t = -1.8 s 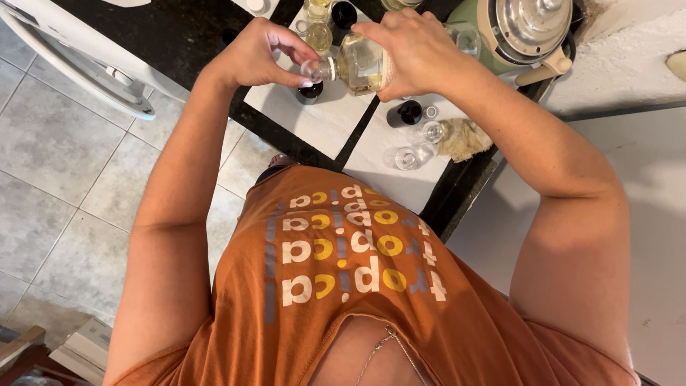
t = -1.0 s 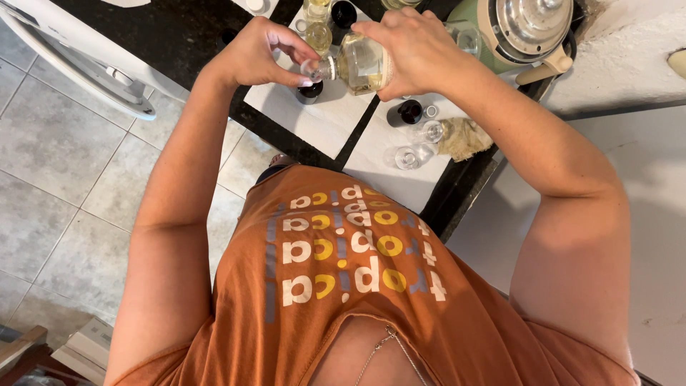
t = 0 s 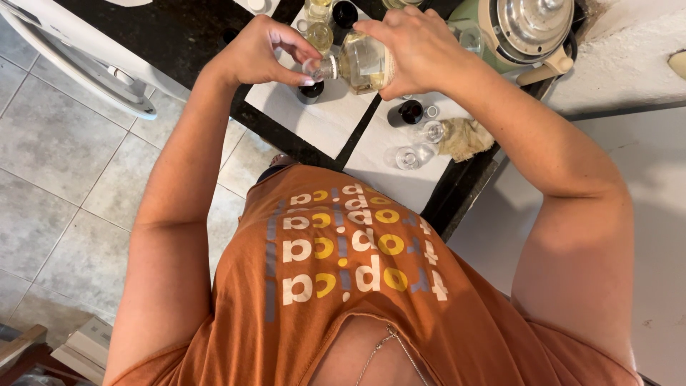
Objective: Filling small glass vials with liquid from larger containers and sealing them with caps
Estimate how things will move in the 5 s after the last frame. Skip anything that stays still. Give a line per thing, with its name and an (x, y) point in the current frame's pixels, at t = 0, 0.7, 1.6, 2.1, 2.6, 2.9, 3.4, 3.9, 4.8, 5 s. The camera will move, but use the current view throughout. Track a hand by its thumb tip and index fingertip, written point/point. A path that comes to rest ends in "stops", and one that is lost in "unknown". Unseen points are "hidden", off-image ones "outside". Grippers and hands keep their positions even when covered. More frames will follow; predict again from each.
large clear glass bottle with label: (392, 55) (392, 55) (392, 55) (393, 55) (393, 55) (390, 55) (381, 50) (424, 38) (415, 40) (414, 40)
right hand: (381, 100)/(358, 25) (381, 100)/(358, 24) (381, 100)/(357, 25) (381, 100)/(358, 25) (383, 99)/(358, 25) (379, 95)/(355, 26) (376, 87)/(363, 5) (402, 45)/outside (403, 39)/outside (401, 44)/(472, 8)

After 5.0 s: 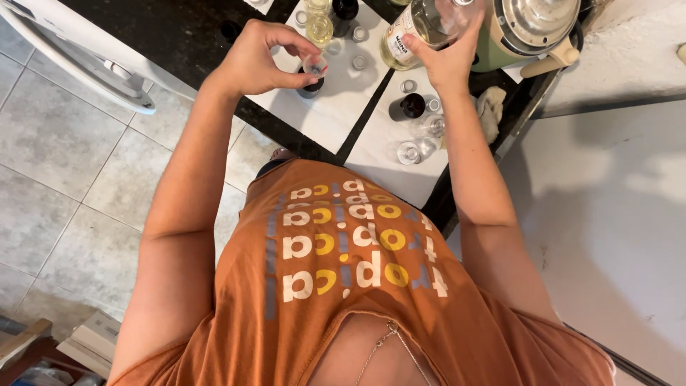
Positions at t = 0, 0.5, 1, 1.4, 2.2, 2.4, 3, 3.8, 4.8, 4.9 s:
large clear glass bottle with label: (418, 29) (431, 4) stops
small clear plastic funnel: (315, 65) (315, 65) (314, 61) (313, 60) (311, 56) (312, 57) (413, 5) (337, 84) (294, 81) (294, 81)
small dark glass bottle: (311, 86) (311, 86) (311, 86) (311, 86) (311, 86) (311, 83) (426, 53) (499, 28) (387, 55) (387, 52)
left hand: (317, 80)/(318, 58) (318, 78)/(319, 60) (316, 73)/(318, 56) (316, 72)/(318, 55) (312, 71)/(318, 52) (314, 69)/(319, 51) (408, 32)/outside (337, 99)/(341, 75) (329, 53)/(319, 32) (351, 29)/outside
right hand: (405, 34)/outside (447, 60)/(513, 36) (344, 110)/(352, 93) (320, 113)/(333, 92) (294, 96)/(320, 63) (296, 90)/(316, 65) (396, 68)/(438, 33) (477, 27)/outside (366, 70)/(391, 33) (367, 68)/(392, 32)

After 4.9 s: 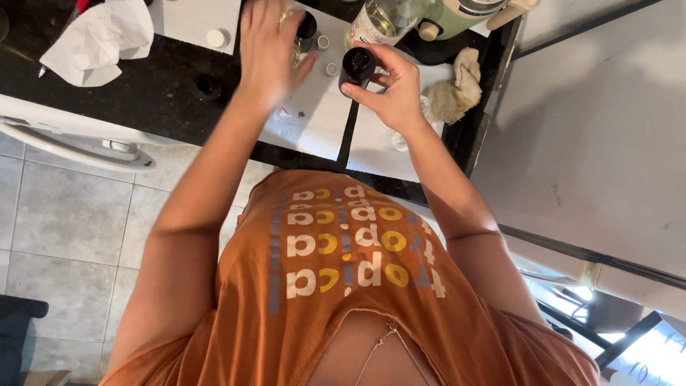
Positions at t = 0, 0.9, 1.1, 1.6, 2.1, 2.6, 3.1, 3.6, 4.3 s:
small dark glass bottle: (357, 68) (365, 78) (368, 91) (411, 63) (419, 56) (423, 49) (384, 44) (308, 81) (302, 82)
small dark glass bottle: (305, 29) (330, 45) (332, 53) (360, 68) (367, 61) (367, 56) (334, 54) (262, 78) (270, 80)
left hand: (316, 49)/(303, 10) (344, 66)/(325, 26) (351, 80)/(341, 29) (377, 98)/(367, 47) (381, 90)/(375, 47) (385, 85)/(375, 39) (352, 76)/(340, 34) (278, 86)/(257, 57) (282, 84)/(264, 63)
right hand: (343, 86)/(355, 47) (351, 100)/(358, 56) (354, 114)/(362, 66) (395, 96)/(401, 28) (404, 92)/(404, 17) (413, 88)/(402, 14) (367, 80)/(373, 7) (298, 95)/(305, 64) (332, 81)/(323, 59)

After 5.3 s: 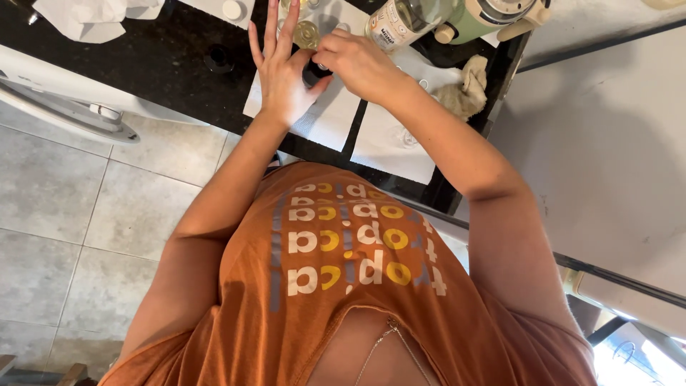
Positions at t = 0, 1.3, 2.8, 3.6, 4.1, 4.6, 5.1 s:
small dark glass bottle: (314, 73) (313, 72) (353, 69) (353, 69) (353, 69) (353, 69) hidden
small translucent stopper cap: (342, 28) (342, 28) hidden hidden (303, 36) (309, 34) hidden
left hand: (329, 74)/(313, 64) (325, 66)/(316, 64) (318, 56)/(292, 20) (314, 46)/(298, 29) (317, 47)/(296, 20) (315, 50)/(290, 13) (306, 45)/(286, 6)
right hand: (333, 65)/(318, 58) (333, 68)/(325, 64) (347, 33)/(335, 22) (319, 30)/(319, 34) (317, 44)/(316, 36) (328, 32)/(293, 21) (310, 39)/(307, 29)

